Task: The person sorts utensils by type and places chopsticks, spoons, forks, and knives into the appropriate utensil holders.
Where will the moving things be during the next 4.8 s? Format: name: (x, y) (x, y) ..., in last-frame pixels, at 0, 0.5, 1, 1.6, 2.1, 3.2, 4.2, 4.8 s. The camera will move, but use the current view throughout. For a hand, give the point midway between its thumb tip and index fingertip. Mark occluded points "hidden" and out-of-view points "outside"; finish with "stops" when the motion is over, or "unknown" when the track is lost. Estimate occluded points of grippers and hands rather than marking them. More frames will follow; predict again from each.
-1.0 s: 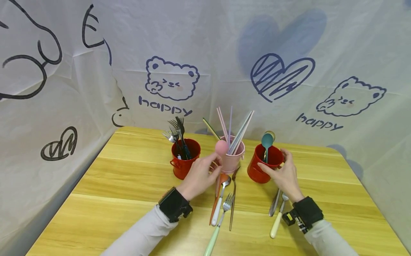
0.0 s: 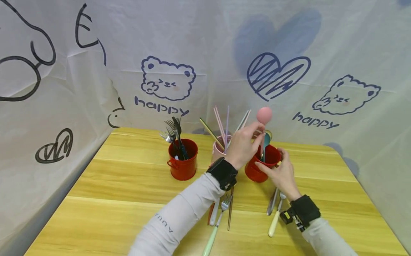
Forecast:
pink spoon: (263, 132) (274, 148) stops
orange spoon: (210, 215) (210, 215) (210, 215) (210, 215) (210, 215) (214, 195) (210, 196) (224, 186)
left hand: (260, 133) (251, 147) (234, 161) (216, 179) (217, 188) (217, 189) (212, 185) (224, 180)

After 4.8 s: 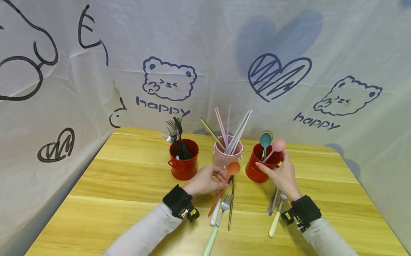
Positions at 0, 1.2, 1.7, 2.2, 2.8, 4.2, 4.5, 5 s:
orange spoon: (224, 186) (267, 132) (276, 156) stops
left hand: (225, 180) (262, 134) (251, 153) (239, 165) (222, 179) (221, 190) (219, 189) (217, 190)

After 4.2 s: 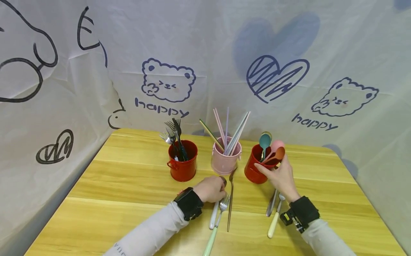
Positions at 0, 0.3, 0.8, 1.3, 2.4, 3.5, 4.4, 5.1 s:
white-handled metal spoon: (217, 203) (216, 203) (216, 202) (214, 200) (234, 176) (263, 138) (267, 149) (267, 149)
left hand: (220, 191) (218, 190) (216, 191) (219, 189) (238, 166) (260, 136) (239, 166) (220, 192)

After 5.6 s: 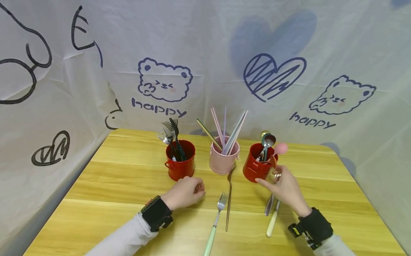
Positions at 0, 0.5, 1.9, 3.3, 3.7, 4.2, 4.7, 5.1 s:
copper fork: (229, 198) (229, 198) (233, 198) (237, 182) (222, 158) (208, 131) (196, 145) (198, 142)
red bucket of forks: (180, 162) (180, 162) (183, 163) (191, 167) stops
left hand: (202, 189) (178, 181) (185, 153) (193, 158) stops
right hand: (261, 171) (242, 184) (230, 186) (230, 167) (216, 150) (205, 126) (195, 140) (202, 151)

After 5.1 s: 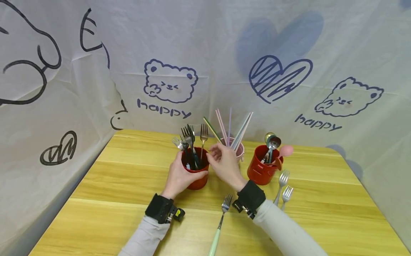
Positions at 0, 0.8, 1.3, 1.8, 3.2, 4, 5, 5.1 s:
green-handled fork: (219, 228) (219, 228) (219, 228) (219, 227) (223, 226) (227, 216) (225, 185) (224, 181)
right hand: (207, 152) (220, 183) (220, 207) (215, 215) (218, 214) (220, 205) (220, 178) (220, 175)

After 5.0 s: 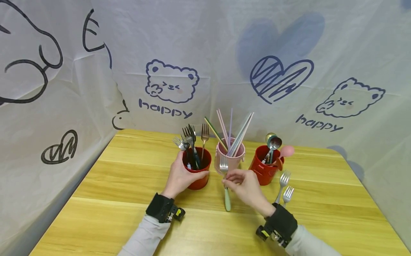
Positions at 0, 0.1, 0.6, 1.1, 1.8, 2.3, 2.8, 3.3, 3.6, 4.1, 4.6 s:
green-handled fork: (225, 185) (225, 181) (218, 149) (209, 136) (200, 150) stops
yellow-handled fork: (286, 201) (286, 201) (286, 201) (286, 201) (286, 201) (286, 201) (286, 201) (286, 201) (286, 201) (276, 215) (275, 215)
right hand: (221, 178) (221, 175) (214, 148) (206, 136) (205, 156) (213, 167) (226, 176) (252, 186) (266, 190) (275, 200) (272, 205)

